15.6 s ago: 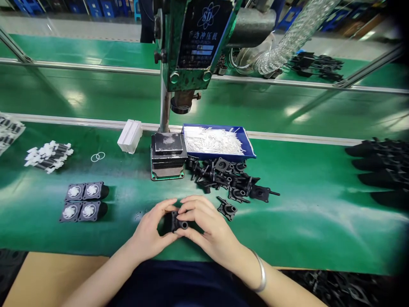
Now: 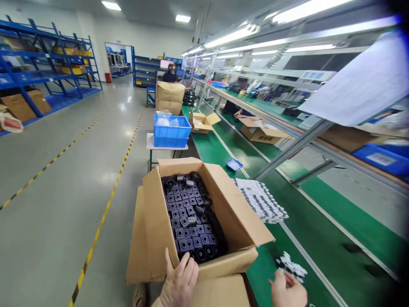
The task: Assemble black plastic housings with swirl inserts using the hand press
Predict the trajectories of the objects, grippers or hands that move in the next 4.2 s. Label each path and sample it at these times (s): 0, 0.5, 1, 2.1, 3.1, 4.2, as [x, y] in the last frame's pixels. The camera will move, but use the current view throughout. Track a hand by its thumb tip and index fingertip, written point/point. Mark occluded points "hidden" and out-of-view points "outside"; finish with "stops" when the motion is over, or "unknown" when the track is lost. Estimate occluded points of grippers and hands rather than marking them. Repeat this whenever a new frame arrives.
open cardboard box of black housings: [192, 220] [191, 220] [189, 218] [186, 206] [185, 203] [186, 203]
left hand: [195, 274]/[200, 266] [176, 233]/[177, 215] [163, 174]/[165, 160] stops

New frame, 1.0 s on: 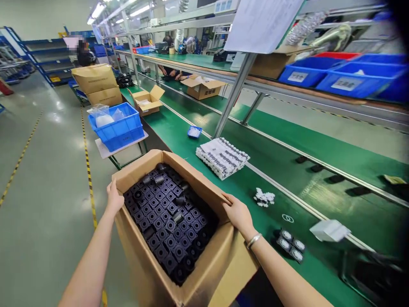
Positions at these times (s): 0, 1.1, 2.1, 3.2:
open cardboard box of black housings: [173, 226] [167, 212] [164, 209] [166, 207]
right hand: [225, 202]/[221, 193] [160, 255]/[154, 236] [162, 253]/[152, 245] [160, 249]/[152, 241]

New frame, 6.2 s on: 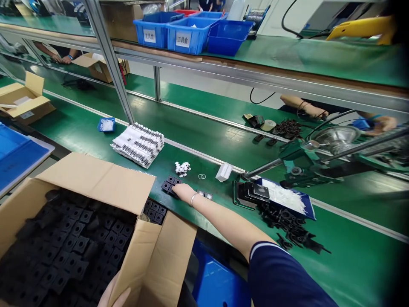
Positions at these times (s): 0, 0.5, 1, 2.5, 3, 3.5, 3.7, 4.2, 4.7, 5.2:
black housing with white swirl insert: [206, 208] [206, 208] [213, 212] [237, 223] [237, 223] [245, 226] [242, 226] [259, 239] [258, 240] [262, 240]
black housing with white swirl insert: [201, 194] [205, 198] [208, 203] [230, 207] stops
black housing with white swirl insert: [199, 204] [199, 204] [206, 210] [230, 215] stops
black plastic cover with nozzle: [284, 243] [284, 243] [284, 243] [284, 243] [276, 237] [273, 238] [277, 239] [280, 239] [275, 242] [270, 241]
right hand: [174, 197]/[175, 193] [186, 194]/[187, 185] [204, 211]/[204, 201] [281, 269]/[284, 262] [279, 240]/[275, 238] [276, 241]/[273, 235] [280, 241]/[275, 237] [284, 242]/[280, 239] [279, 245]/[277, 240] [276, 244]/[274, 240]

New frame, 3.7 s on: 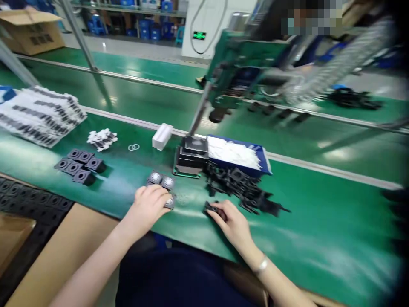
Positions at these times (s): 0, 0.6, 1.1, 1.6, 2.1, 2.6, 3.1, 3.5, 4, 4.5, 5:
black housing with white swirl insert: [167, 202] [189, 216] [188, 217] [190, 216] [196, 167] [197, 135] [198, 136] [220, 170] [391, 229] outside hidden
black plastic cover with nozzle: [214, 211] [212, 209] [197, 214] [196, 214] [202, 162] [201, 129] [203, 130] [238, 168] [399, 224] outside hidden
left hand: [171, 207]/[173, 199] [193, 224]/[189, 200] [194, 222]/[191, 196] [196, 224]/[194, 197] [204, 177]/[204, 159] [209, 140]/[203, 127] [209, 137]/[202, 128] [231, 175]/[236, 161] [276, 239]/[296, 229] [251, 236]/[267, 231] [191, 203]/[207, 187]
right hand: [212, 212]/[211, 208] [212, 211]/[212, 208] [196, 217]/[196, 210] [195, 217]/[194, 210] [275, 144]/[284, 122] unknown

